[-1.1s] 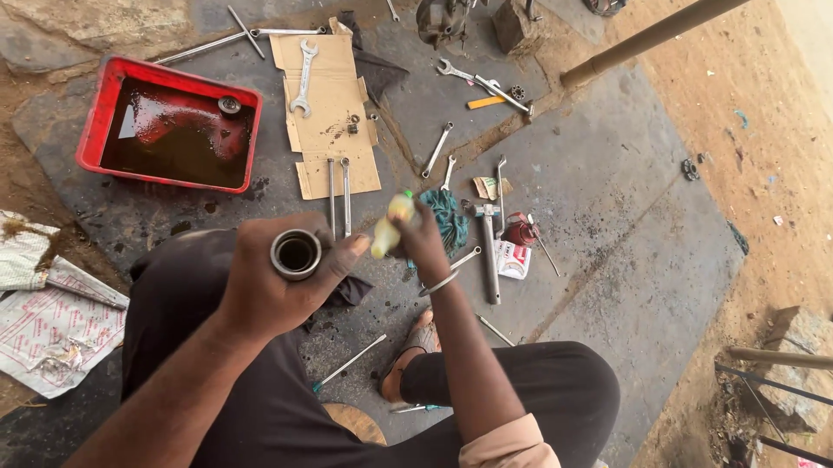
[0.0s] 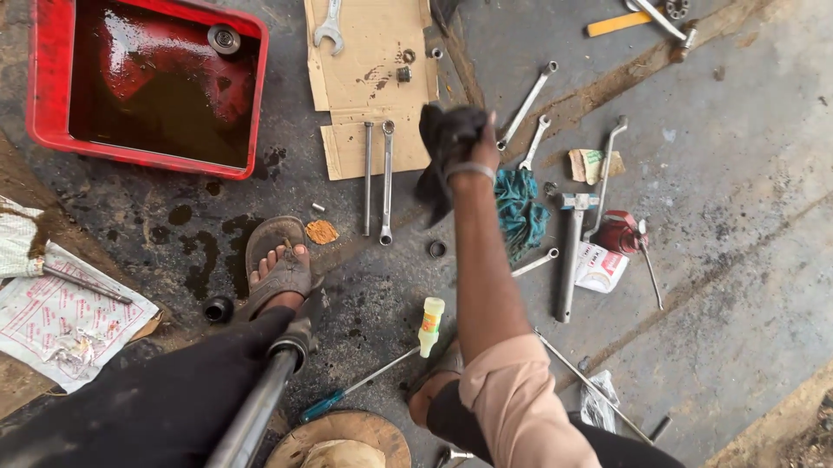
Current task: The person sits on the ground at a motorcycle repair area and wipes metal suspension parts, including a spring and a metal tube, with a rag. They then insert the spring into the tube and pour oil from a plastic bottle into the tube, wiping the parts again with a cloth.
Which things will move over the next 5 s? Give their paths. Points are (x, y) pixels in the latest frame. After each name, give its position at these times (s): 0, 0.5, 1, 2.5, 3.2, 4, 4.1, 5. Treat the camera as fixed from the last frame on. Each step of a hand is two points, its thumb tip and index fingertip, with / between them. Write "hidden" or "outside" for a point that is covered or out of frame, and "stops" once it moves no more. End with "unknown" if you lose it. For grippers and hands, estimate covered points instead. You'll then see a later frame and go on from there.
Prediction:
black rag: (445, 149) (427, 86) (593, 273) hidden hidden hidden hidden hidden
small metal cap bolt: (404, 74) hidden hidden hidden hidden hidden hidden outside
right hand: (495, 113)/(477, 114) (430, 86)/(431, 74) (601, 169)/(552, 154) outside outside outside outside outside

